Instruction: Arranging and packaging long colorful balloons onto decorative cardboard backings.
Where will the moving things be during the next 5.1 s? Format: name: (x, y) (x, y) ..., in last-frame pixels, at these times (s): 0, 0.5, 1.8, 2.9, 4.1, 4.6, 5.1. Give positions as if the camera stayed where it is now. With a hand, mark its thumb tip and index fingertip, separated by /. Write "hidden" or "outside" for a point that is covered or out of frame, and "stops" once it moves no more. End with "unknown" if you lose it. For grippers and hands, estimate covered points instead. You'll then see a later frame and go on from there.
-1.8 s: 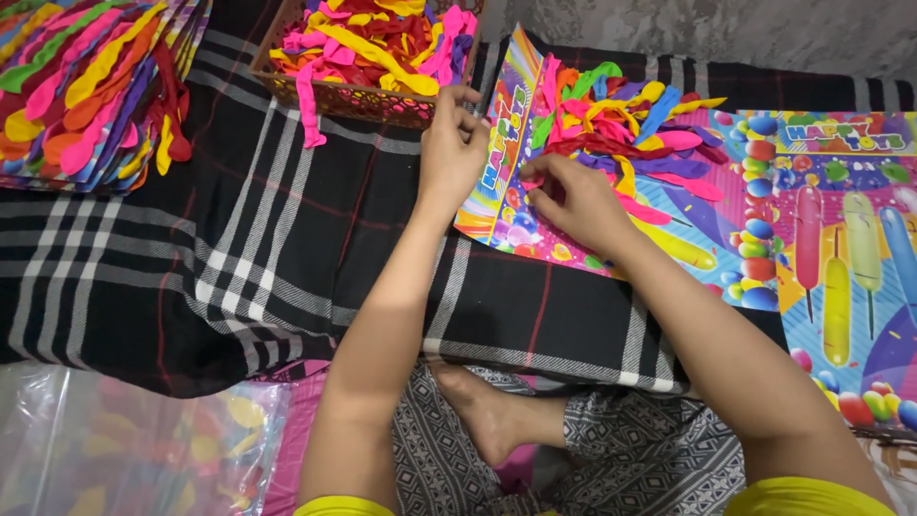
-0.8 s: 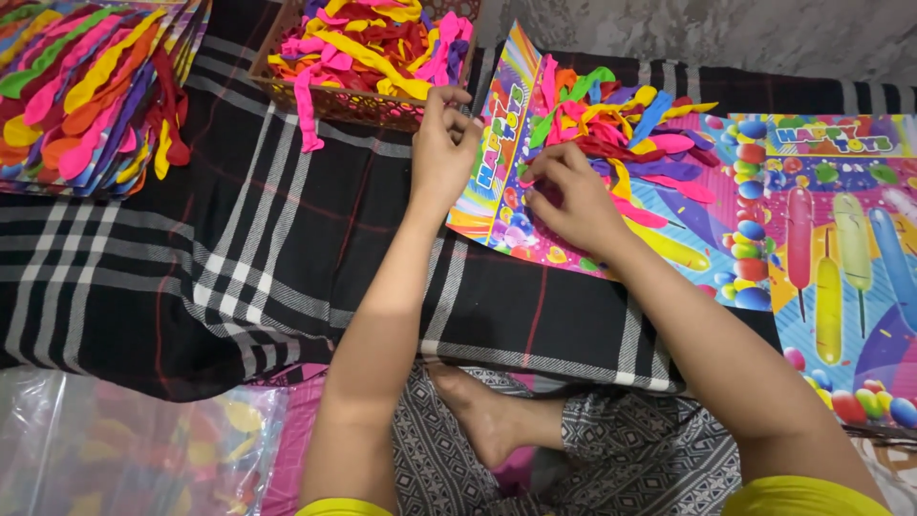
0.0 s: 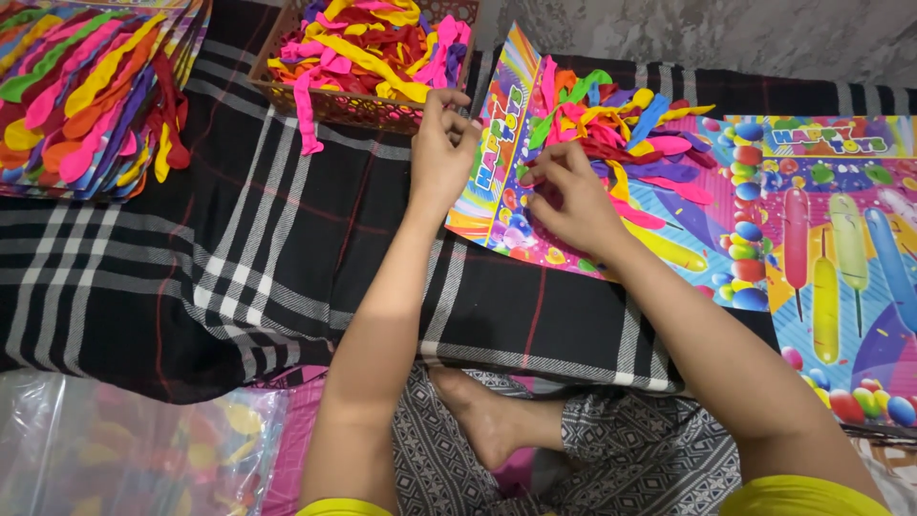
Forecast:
long pink balloon: (619, 209) (621, 210) (556, 180) (522, 161) (519, 169) stops
left hand: (472, 131)/(465, 102) (472, 129)/(465, 104) (459, 142)/(464, 116) (505, 180)/(521, 156) (500, 183)/(505, 151) (496, 184)/(501, 153) (364, 110)/(368, 103)
right hand: (534, 202)/(529, 184) (537, 200)/(531, 183) (550, 187)/(551, 165) (562, 179)/(556, 164) (561, 170)/(553, 148) (560, 172)/(552, 149) (498, 118)/(489, 113)

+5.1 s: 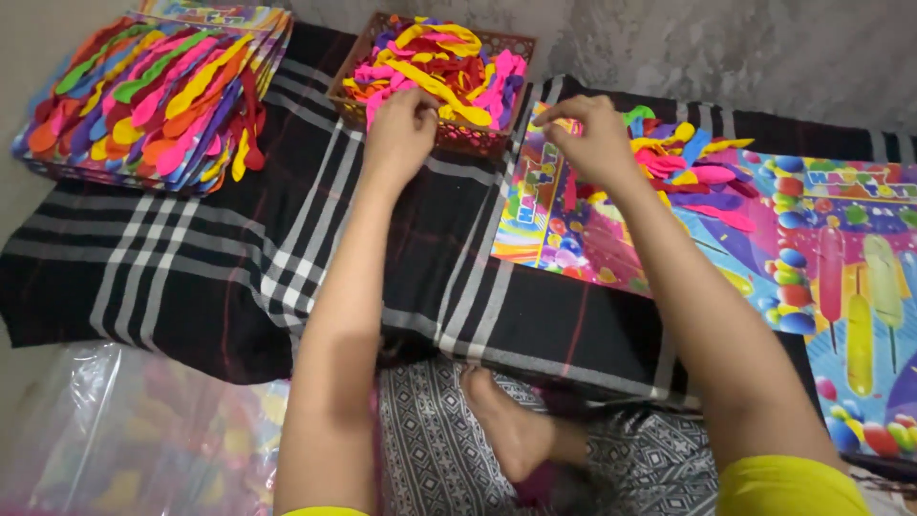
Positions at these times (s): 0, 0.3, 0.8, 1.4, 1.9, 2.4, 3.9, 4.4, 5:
long red balloon: hidden hidden hidden (451, 76) (454, 66) (494, 63) (599, 182) (605, 185) (636, 182)
left hand: (428, 117)/(431, 112) (436, 95)/(439, 87) (436, 99)/(439, 93) (413, 71)/(418, 60) (433, 72)/(448, 41) (456, 58)/(456, 54) (583, 175)/(592, 169) (589, 192)/(603, 174) (573, 187)/(581, 167)
right hand: (552, 133)/(543, 128) (491, 125)/(485, 121) (502, 118)/(494, 115) (478, 82)/(472, 73) (481, 69)/(466, 58) (540, 74)/(531, 59) (613, 195)/(614, 174) (610, 199)/(612, 180) (689, 177)/(697, 161)

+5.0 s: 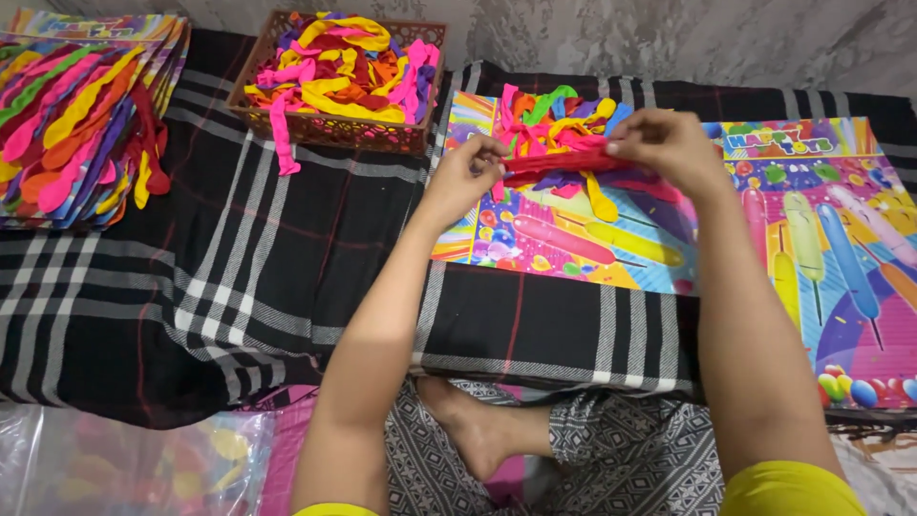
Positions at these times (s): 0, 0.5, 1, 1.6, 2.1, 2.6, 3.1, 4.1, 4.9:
long red balloon: (562, 162) (556, 171) (534, 169) (618, 167) stops
left hand: (502, 174)/(508, 153) (508, 179)/(513, 153) (516, 186)/(520, 161) (513, 177)/(523, 154) (515, 180)/(525, 153) (512, 178)/(519, 152) (516, 173)/(521, 153) (519, 175)/(524, 167) (520, 174)/(523, 165)
right hand: (609, 152)/(615, 136) (577, 153)/(570, 140) (537, 168)/(526, 167) (533, 180)/(529, 174) (543, 157)/(528, 149) (530, 180)/(527, 169) (523, 181)/(525, 166) (529, 175)/(533, 170) (531, 171)/(528, 166)

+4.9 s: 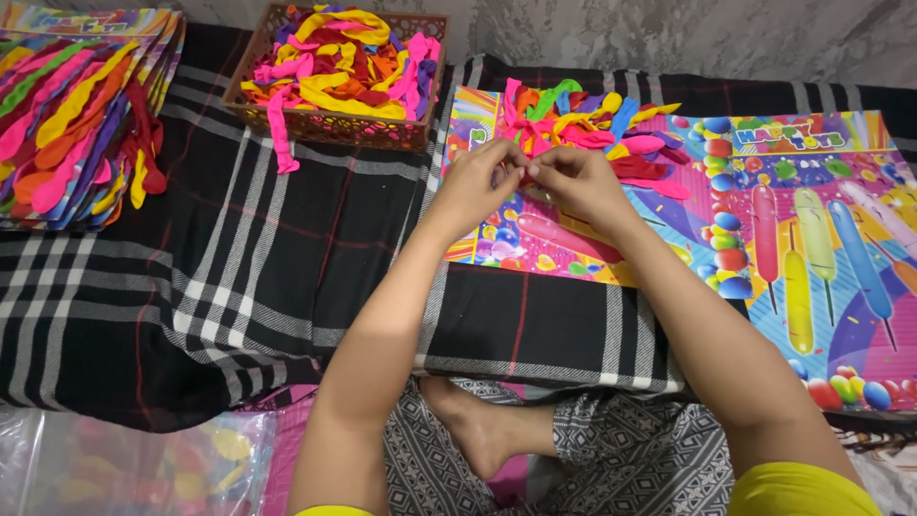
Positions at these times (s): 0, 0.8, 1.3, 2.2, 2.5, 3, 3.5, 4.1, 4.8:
long red balloon: (622, 169) (600, 166) (592, 162) (588, 163) (589, 164) (595, 165) (594, 165) (542, 173) (523, 159)
left hand: (519, 177)/(523, 168) (452, 162)/(440, 149) (453, 155)/(448, 141) (452, 142)/(460, 130) (453, 141)/(461, 127) (454, 142)/(461, 127) (454, 144)/(463, 129) (461, 155)/(463, 139) (483, 185)/(491, 176)
right hand: (532, 174)/(528, 169) (529, 202)/(531, 190) (528, 195)/(531, 180) (520, 202)/(520, 193) (521, 203)/(520, 192) (529, 200)/(525, 189) (526, 198)/(525, 188) (574, 160)/(557, 153) (556, 176)/(537, 152)

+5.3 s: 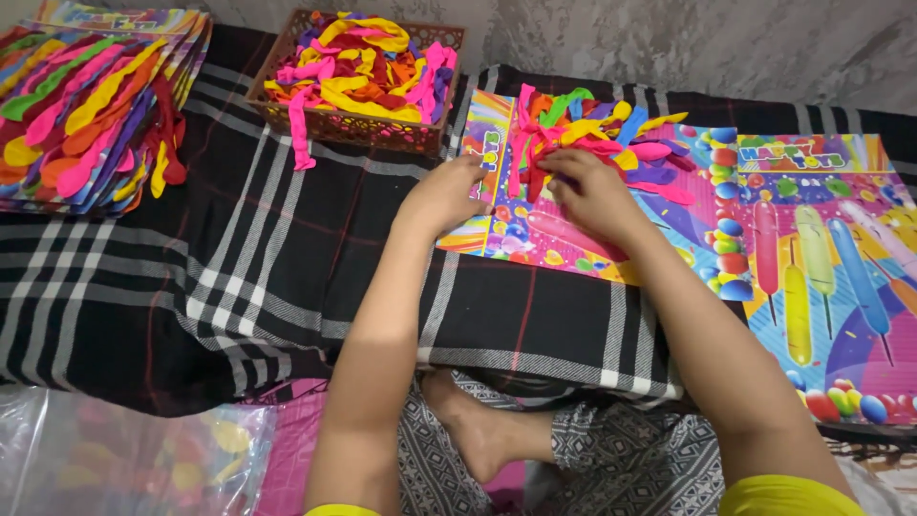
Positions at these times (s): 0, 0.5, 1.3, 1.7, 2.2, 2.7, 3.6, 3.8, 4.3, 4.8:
long orange balloon: hidden hidden (386, 84) (383, 88) (415, 99) (578, 103) (656, 182) (654, 184) (577, 189) (603, 181)
left hand: (484, 209)/(486, 176) (428, 194)/(427, 177) (375, 109)/(369, 102) (363, 82)/(365, 77) (378, 98)/(389, 92) (471, 146)/(478, 137) (542, 203)/(549, 182) (545, 197)/(550, 186) (538, 189)/(542, 183) (536, 184)/(539, 180)
right hand: (553, 187)/(540, 168) (558, 169)/(553, 161) (431, 102)/(418, 95) (430, 101)/(413, 84) (446, 102)/(443, 98) (648, 81)/(641, 72) (567, 202)/(566, 191) (564, 205)/(565, 194) (574, 202)/(574, 187) (655, 175)/(661, 164)

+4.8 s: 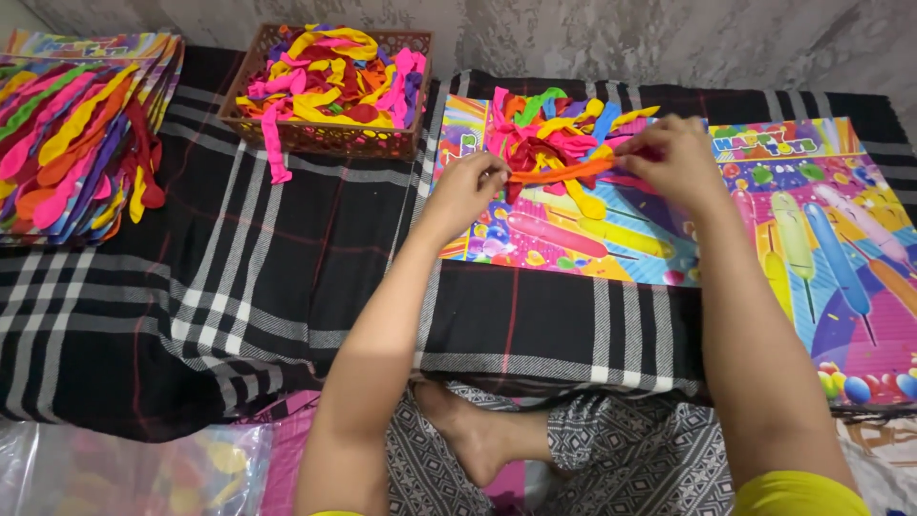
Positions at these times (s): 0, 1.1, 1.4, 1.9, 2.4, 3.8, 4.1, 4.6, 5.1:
long orange balloon: (570, 172) (616, 165) (619, 171) (618, 173) (617, 175) (605, 183) stops
left hand: (503, 178)/(507, 175) (515, 183)/(516, 178) (471, 161)/(468, 158) (450, 178)/(444, 161) (443, 147)/(453, 138) (448, 135)/(456, 121) stops
right hand: (621, 164)/(626, 153) (533, 186)/(529, 188) (533, 193)/(537, 190) (537, 195)/(539, 188) (534, 198)/(535, 190) (531, 209)/(531, 202) stops

